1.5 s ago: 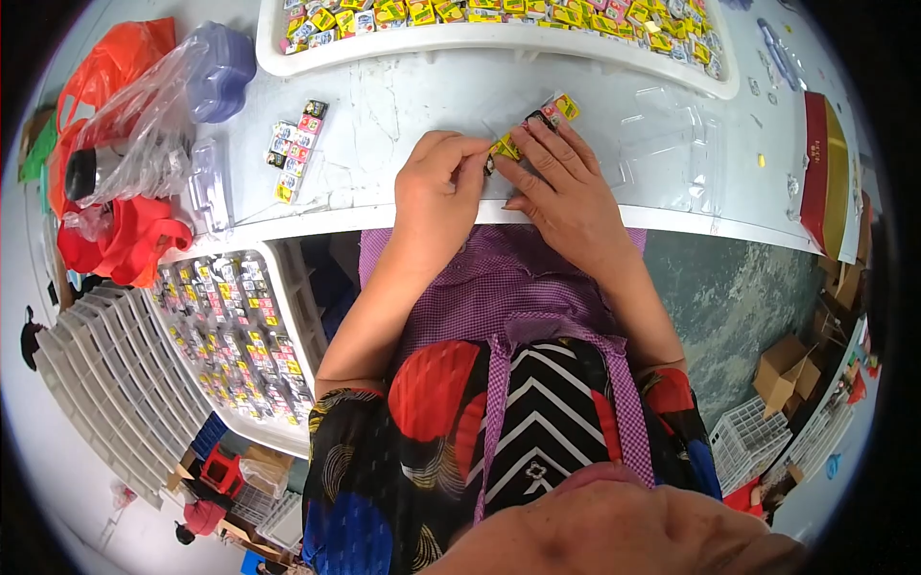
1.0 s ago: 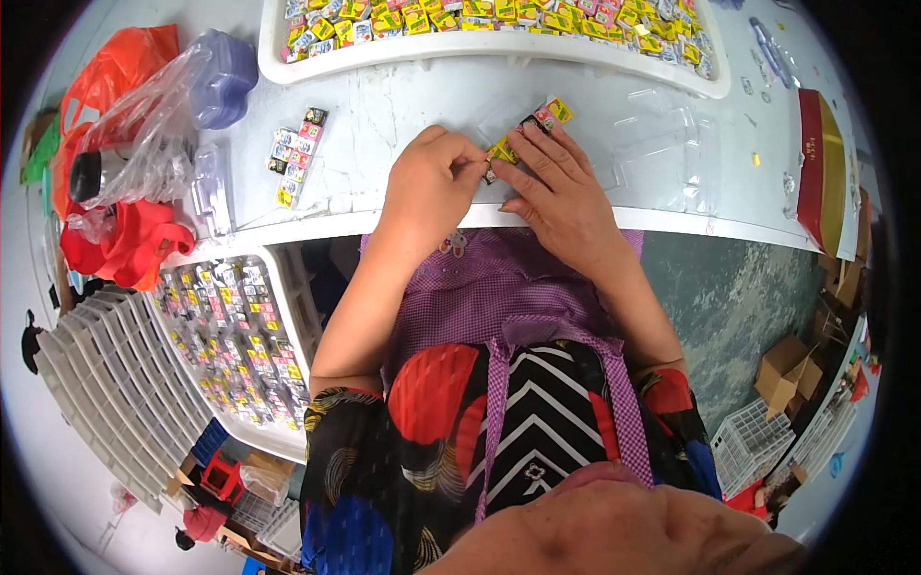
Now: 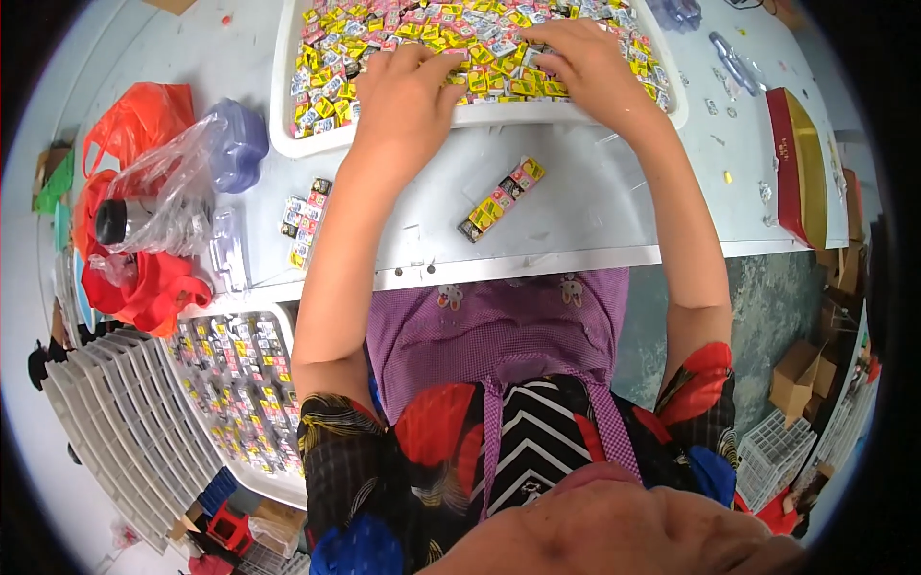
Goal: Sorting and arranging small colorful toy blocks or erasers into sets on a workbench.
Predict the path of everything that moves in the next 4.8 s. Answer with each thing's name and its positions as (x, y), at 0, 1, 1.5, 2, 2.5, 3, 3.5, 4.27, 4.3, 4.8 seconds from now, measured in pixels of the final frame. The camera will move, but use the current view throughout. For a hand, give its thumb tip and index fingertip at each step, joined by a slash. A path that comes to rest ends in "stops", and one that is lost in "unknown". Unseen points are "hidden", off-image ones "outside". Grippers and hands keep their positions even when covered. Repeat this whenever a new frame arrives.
clear blister tray with erasers: (501, 197) (501, 197) (501, 197) (491, 200) (482, 207) (484, 206) (475, 204) stops
white and blue eraser: hidden (525, 58) (542, 50) (507, 119) (475, 185) stops
pink eraser: hidden hidden hidden hidden hidden hidden hidden (544, 77) (545, 78) (488, 164)
left hand: (453, 87)/(455, 62) (464, 187)/(473, 171) (465, 217)/(477, 186) (468, 226)/(471, 203) (460, 226)/(465, 207) (461, 230)/(465, 206) (468, 251)/(466, 200) (447, 229)/(448, 186) (447, 229)/(448, 188) (468, 235)/(459, 197)
right hand: (543, 54)/(528, 31) (529, 62)/(528, 50) (540, 51)/(540, 40) (494, 173)/(476, 171) (488, 183)/(465, 182) (501, 186)/(479, 172) (499, 253)/(475, 201) (546, 80)/(541, 62) (541, 76)/(536, 61) (493, 169)/(479, 155)

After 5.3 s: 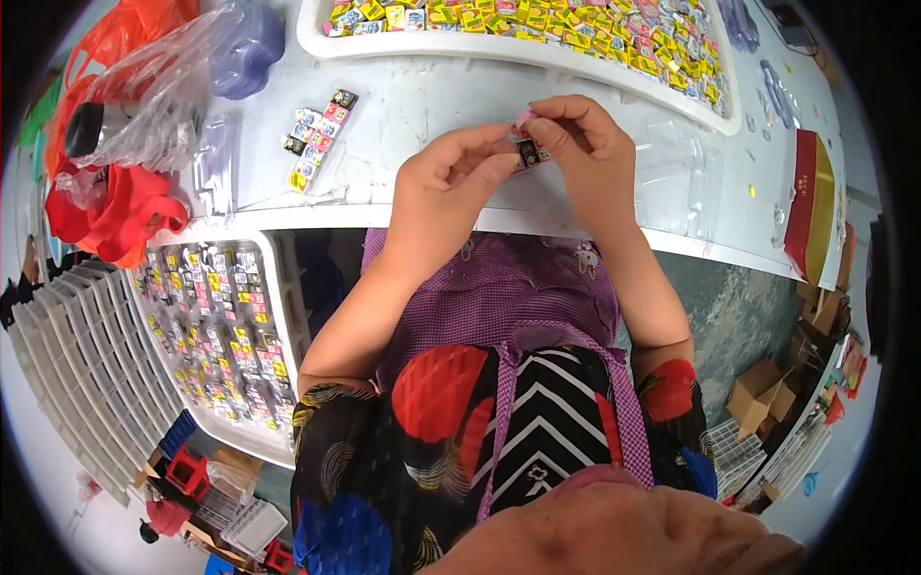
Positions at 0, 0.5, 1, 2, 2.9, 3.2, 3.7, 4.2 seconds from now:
pink eraser: (524, 119) (522, 115) (512, 115) (500, 130) (500, 130) hidden hidden hidden
left hand: (501, 163)/(500, 132) (497, 136)/(500, 105) (486, 182)/(489, 148) (488, 186)/(496, 141) (483, 124)/(482, 109) (518, 171)/(528, 142) (531, 178)/(539, 144) (529, 181)/(542, 148)
right hand: (529, 124)/(526, 110) (536, 123)/(530, 109) (521, 121)/(519, 111) (558, 154)/(545, 107) (568, 176)/(572, 132) (549, 155)/(545, 120) (556, 152)/(553, 127) (561, 154)/(558, 132)

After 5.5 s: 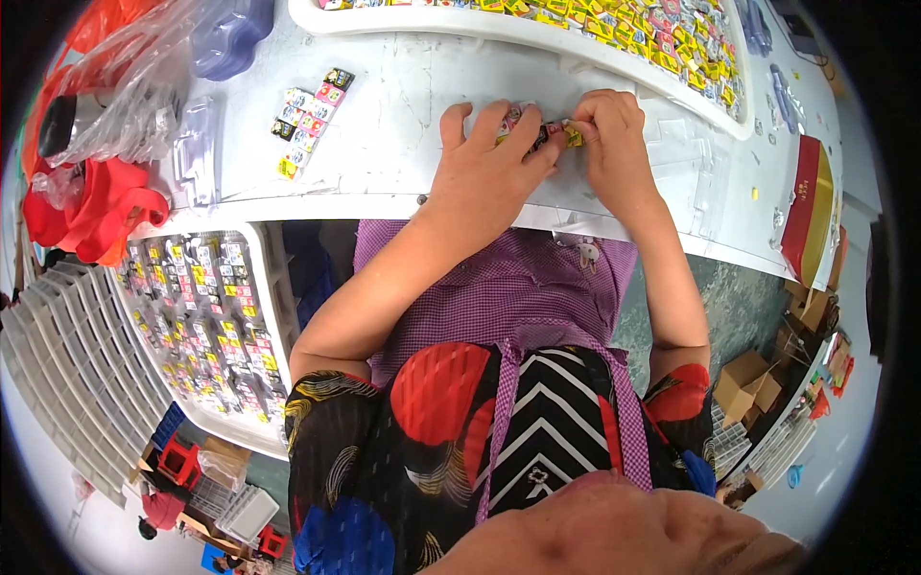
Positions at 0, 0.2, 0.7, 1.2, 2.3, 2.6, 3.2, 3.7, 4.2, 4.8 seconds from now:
clear blister tray with erasers: (535, 135) (537, 135) (538, 133) (538, 134) (541, 134) (543, 139) (503, 139) (322, 111) (304, 122) (304, 122)
clear blister tray: hidden hidden hidden hidden hidden hidden hidden hidden (648, 184) (550, 157)
white and blue eraser: hidden hidden hidden hidden hidden hidden (517, 110) (307, 83) (300, 89) (291, 99)
pink eraser: hidden hidden hidden hidden hidden hidden (506, 117) (295, 104) (293, 108) (290, 113)
yellow eraser: (573, 135) (573, 135) (577, 131) (576, 127) (573, 132) (566, 130) (551, 125) (355, 62) (331, 78) (331, 78)
left hand: (539, 164)/(552, 142) (534, 164)/(555, 140) (532, 162)/(553, 140) (533, 165)/(554, 139) (542, 164)/(555, 136) (528, 145)/(540, 114) (484, 98)/(473, 97) (285, 103)/(281, 106) (337, 123)/(328, 102) (463, 136)/(481, 107)
right hand: (573, 122)/(574, 117) (572, 118)/(570, 112) (576, 133)/(572, 118) (575, 138)/(572, 121) (581, 119)/(576, 102) (572, 178)/(565, 137) (545, 206)/(550, 138) (564, 187)/(568, 142) (597, 215)/(602, 193) (553, 157)/(566, 140)

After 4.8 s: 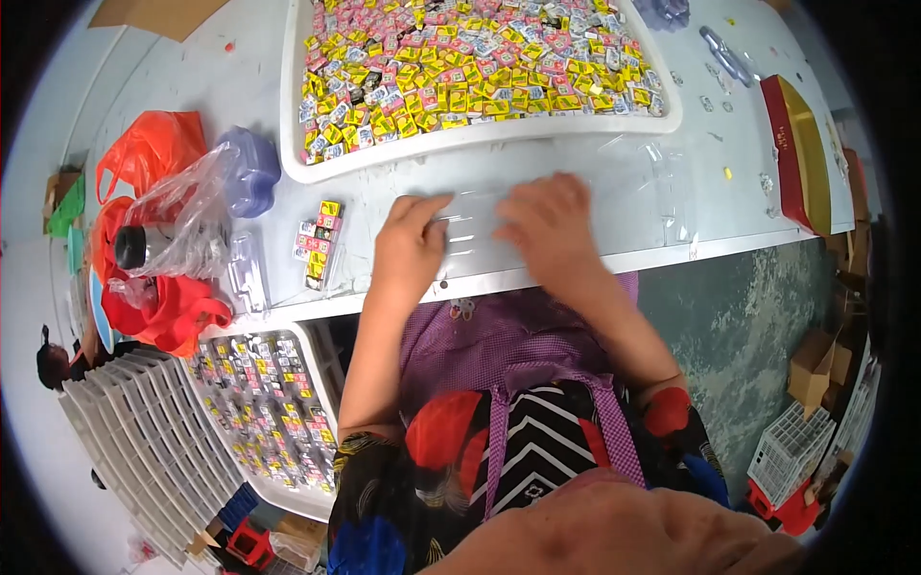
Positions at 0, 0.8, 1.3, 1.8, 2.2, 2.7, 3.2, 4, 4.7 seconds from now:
clear blister tray: (472, 230) hidden hidden (500, 222) stops
yellow eraser: hidden hidden hidden (450, 204) (436, 218) (467, 234) (511, 223) (505, 229) (505, 229)
yellow eraser: hidden hidden (562, 173) (509, 200) (491, 205) (522, 221) (521, 217) (520, 226) (520, 226)
left hand: (438, 227)/(444, 200) (475, 73)/(467, 67) (407, 140)/(412, 114) (459, 220)/(451, 194) (436, 228)/(440, 207) (463, 242)/(467, 222) (502, 236)/(505, 222) (488, 226)/(490, 205) (471, 217)/(477, 201)
right hand: (507, 223)/(508, 205) (542, 43)/(532, 29) (591, 159)/(585, 149) (520, 195)/(516, 183) (501, 194)/(491, 188) (531, 218)/(523, 209) (528, 216)/(523, 207) (556, 74)/(565, 71) (521, 203)/(514, 188)

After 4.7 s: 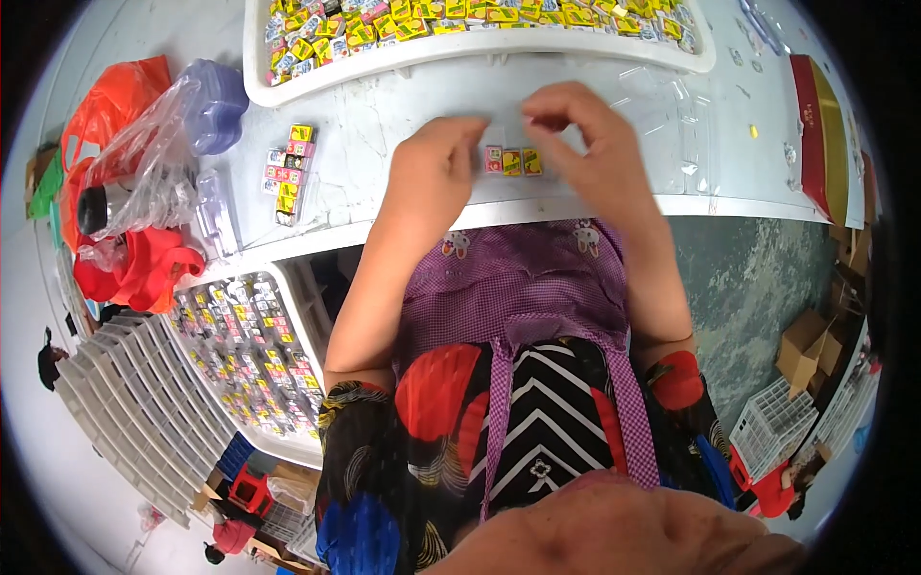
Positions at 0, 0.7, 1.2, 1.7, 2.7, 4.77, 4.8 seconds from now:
clear blister tray: (494, 155) (461, 172) (499, 171) stops
pink eraser: (494, 160) (494, 160) (494, 160) (494, 160) (494, 160) (521, 153) (522, 154)
pink eraser: (530, 112) hidden hidden (503, 175) stops
left hand: (470, 142)/(478, 123) (433, 157)/(445, 138) (372, 69)/(385, 42) outside (467, 172)/(473, 166) (452, 167)/(465, 134) (465, 185)/(480, 153)
right hand: (531, 129)/(524, 110) (475, 169)/(478, 160) (489, 164)/(486, 152) outside outside (545, 157)/(535, 137) (539, 161)/(529, 142)

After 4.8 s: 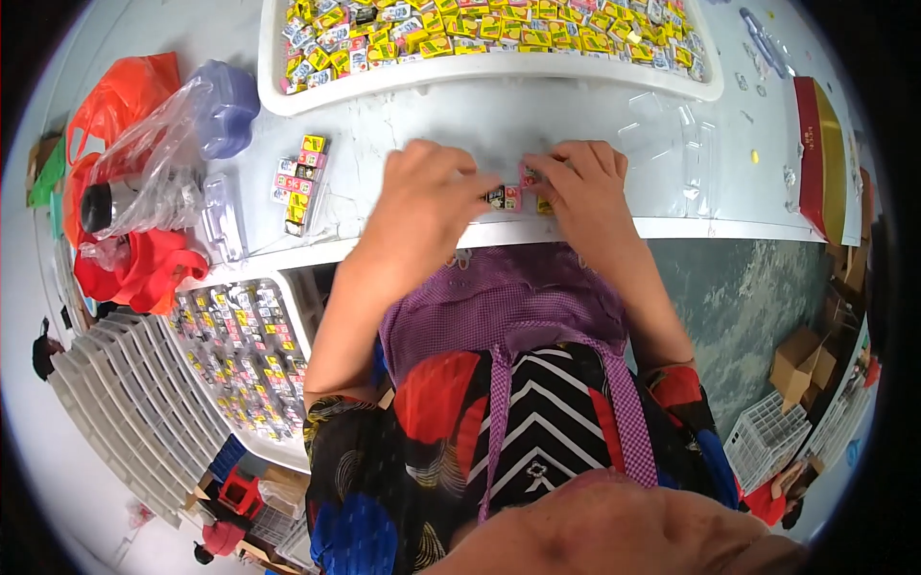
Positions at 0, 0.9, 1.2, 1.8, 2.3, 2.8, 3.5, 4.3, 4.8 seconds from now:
pink eraser: (530, 175) (528, 199) stops
white eraser: hidden hidden (651, 47) (518, 173) (460, 192) stops
white and blue eraser: hidden hidden hidden hidden hidden hidden hidden (672, 42) (675, 71)
left hand: (473, 204)/(489, 173) (481, 229)/(491, 203) (473, 219)/(482, 193) (473, 206)/(479, 174) (454, 197)/(452, 179) (457, 192)/(455, 169) (450, 176)/(453, 148) (558, 28)/(558, 22) (550, 91)/(567, 77)
right hand: (544, 182)/(535, 164) (612, 115)/(619, 92) (655, 50)/(655, 38) (532, 176)/(545, 164) (494, 238)/(478, 200) (495, 242)/(482, 201) (645, 112)/(652, 83) (679, 50)/(676, 29) (692, 42)/(691, 35)

